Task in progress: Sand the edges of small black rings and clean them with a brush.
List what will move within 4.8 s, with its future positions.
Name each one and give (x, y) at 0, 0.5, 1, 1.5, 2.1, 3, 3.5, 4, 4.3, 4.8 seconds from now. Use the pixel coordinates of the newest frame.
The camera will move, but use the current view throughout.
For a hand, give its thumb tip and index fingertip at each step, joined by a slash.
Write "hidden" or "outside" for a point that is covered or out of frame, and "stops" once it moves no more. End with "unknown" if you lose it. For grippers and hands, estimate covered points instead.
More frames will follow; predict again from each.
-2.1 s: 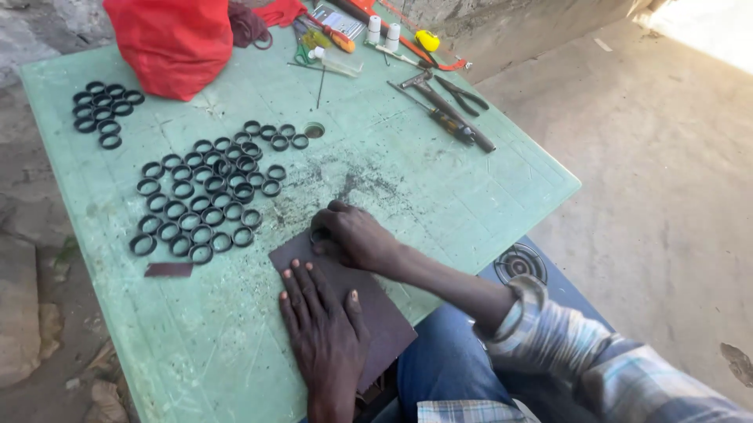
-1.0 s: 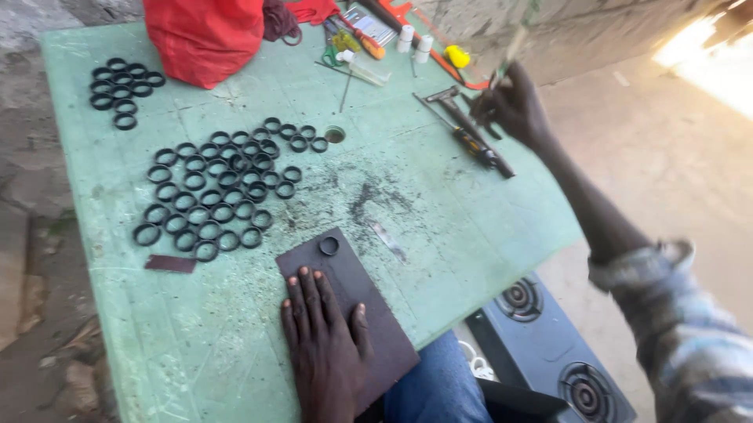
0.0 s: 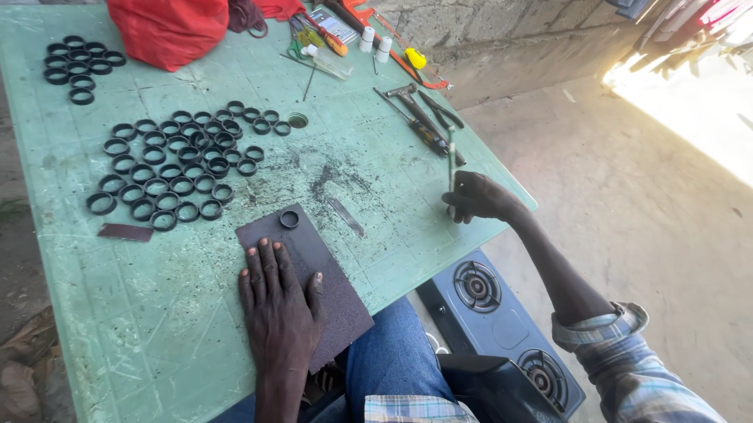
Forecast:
green and white toothbrush: (452, 172) (434, 171) (443, 145) (418, 172) (409, 172) stops
right hand: (446, 197)/(458, 203) (440, 187)/(440, 190) (446, 186)/(436, 182) (447, 180)/(437, 180) (356, 222)/(349, 199) (310, 259)/(299, 241) (326, 267)/(310, 250) (325, 268)/(308, 250) (307, 234)/(292, 223) (315, 250)/(301, 236)

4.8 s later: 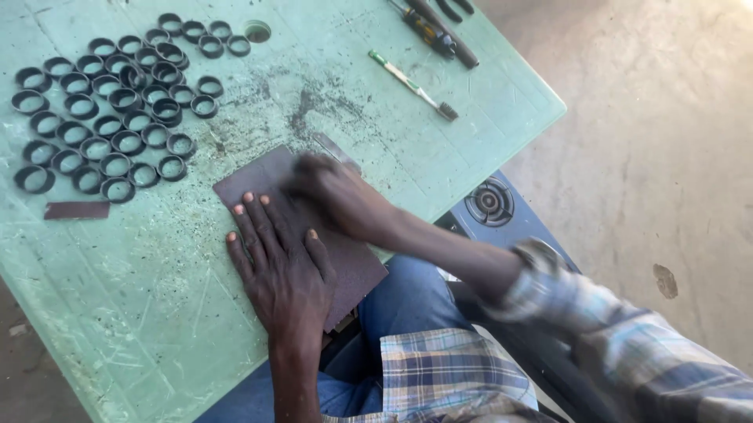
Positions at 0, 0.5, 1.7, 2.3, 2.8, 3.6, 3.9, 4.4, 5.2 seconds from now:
small black ring: hidden hidden (303, 152) (280, 143) (315, 176) hidden hidden (300, 191) (300, 191)
green and white toothbrush: (412, 85) (412, 85) (412, 85) (412, 85) (412, 85) (412, 85) (412, 85) (412, 85) (457, 98)
right hand: (308, 196)/(288, 181) (292, 170)/(284, 160) (305, 152)/(311, 151) (279, 134)/(289, 135) (321, 170)/(309, 167) (313, 188)/(306, 177) (315, 198)/(297, 183) (376, 98)/(369, 91) (481, 82)/(478, 77)

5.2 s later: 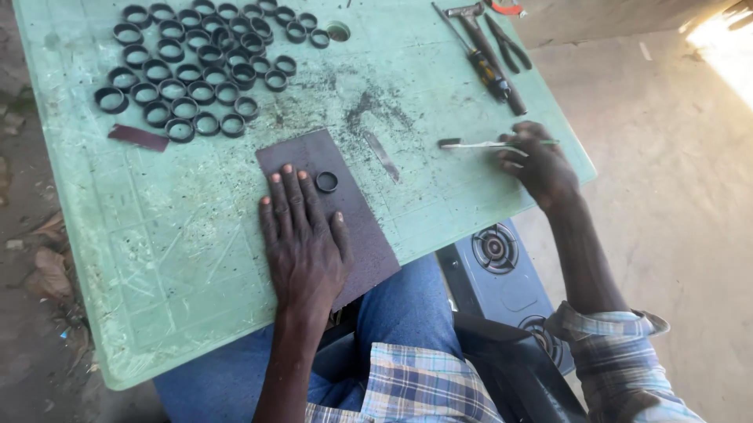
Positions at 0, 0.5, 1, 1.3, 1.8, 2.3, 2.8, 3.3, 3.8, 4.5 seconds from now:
small black ring: (326, 182) (326, 182) (326, 182) (326, 182) (326, 182) (326, 182) (326, 182) (326, 182) (326, 182) (344, 187)
green and white toothbrush: (494, 145) (500, 150) (467, 159) (471, 156) (468, 156) (471, 159) (513, 155) (555, 221) (564, 241) (557, 224)
left hand: (334, 215)/(297, 175) (335, 213)/(299, 174) (338, 213)/(303, 172) (338, 215)/(303, 174) (338, 213)/(303, 172) (334, 212)/(297, 171) (340, 217)/(304, 176) (487, 190)/(466, 150) (466, 163)/(478, 182) (350, 208)/(351, 198)
right hand: (518, 137)/(516, 132) (513, 173)/(508, 161) (484, 168)/(477, 164) (482, 164)/(477, 162) (488, 161)/(488, 162) (490, 167)/(485, 164) (512, 170)/(502, 169) (506, 216)/(485, 215) (502, 225)/(481, 222) (472, 233)/(456, 222)

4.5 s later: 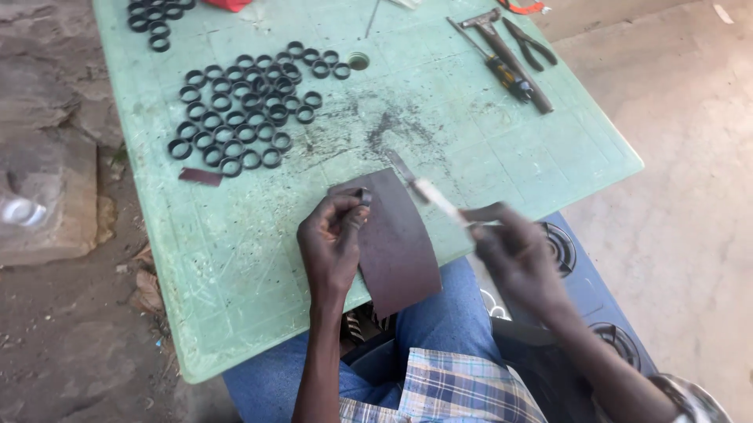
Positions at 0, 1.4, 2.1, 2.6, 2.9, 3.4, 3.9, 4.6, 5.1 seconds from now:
small black ring: (364, 196) (365, 215) (351, 214) (345, 217) (348, 214) (350, 221) (349, 226) (350, 245) (340, 225)
green and white toothbrush: (451, 210) (411, 247) (430, 226) (396, 245) (397, 246) (421, 226) (448, 208) (516, 150) (512, 141)
large dark sandpaper sheet: (388, 241) (388, 241) (388, 241) (388, 241) (388, 241) (388, 241) (388, 241) (388, 241) (365, 208)
left hand: (366, 213)/(366, 205) (378, 225)/(374, 198) (356, 218)/(352, 197) (349, 229)/(344, 209) (353, 236)/(346, 207) (355, 238)/(355, 213) (351, 243)/(345, 214) (346, 263)/(340, 229) (347, 232)/(332, 211)
right hand: (475, 229)/(462, 221) (441, 255)/(425, 254) (454, 251)/(439, 247) (429, 247)/(424, 244) (427, 256)/(422, 250) (442, 248)/(431, 235) (470, 229)/(449, 219) (527, 167)/(536, 144) (368, 251)/(380, 200)

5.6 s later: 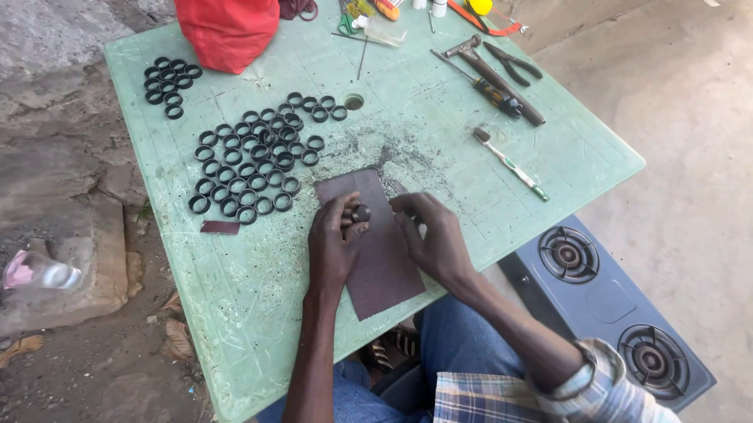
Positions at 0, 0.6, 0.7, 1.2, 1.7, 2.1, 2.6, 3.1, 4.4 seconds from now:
left hand: (366, 229)/(359, 197) (364, 234)/(344, 189) (367, 237)/(344, 190) (362, 228)/(344, 200) (357, 221)/(347, 199) (354, 231)/(341, 205) (354, 229)/(336, 204) (358, 232)/(341, 205) (351, 228)/(335, 202)
right hand: (394, 219)/(390, 204) (368, 223)/(357, 203) (368, 222)/(360, 204) (381, 216)/(387, 210) (366, 189)/(378, 182) (375, 203)/(380, 201) (366, 225)/(363, 207) (378, 226)/(368, 219) (374, 227)/(359, 222)

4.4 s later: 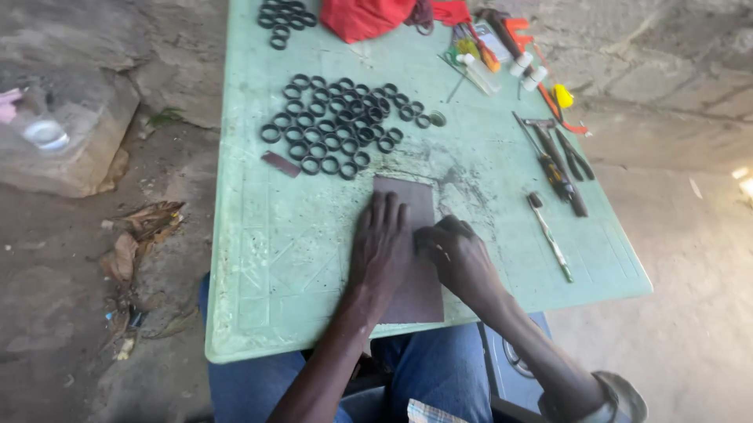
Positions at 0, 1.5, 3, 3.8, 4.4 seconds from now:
small black ring: hidden (413, 196) hidden hidden (424, 183)
right hand: (426, 238)/(416, 228) (421, 202)/(409, 180) (416, 205)/(415, 199) (410, 207)/(405, 189) (427, 197)/(430, 163)

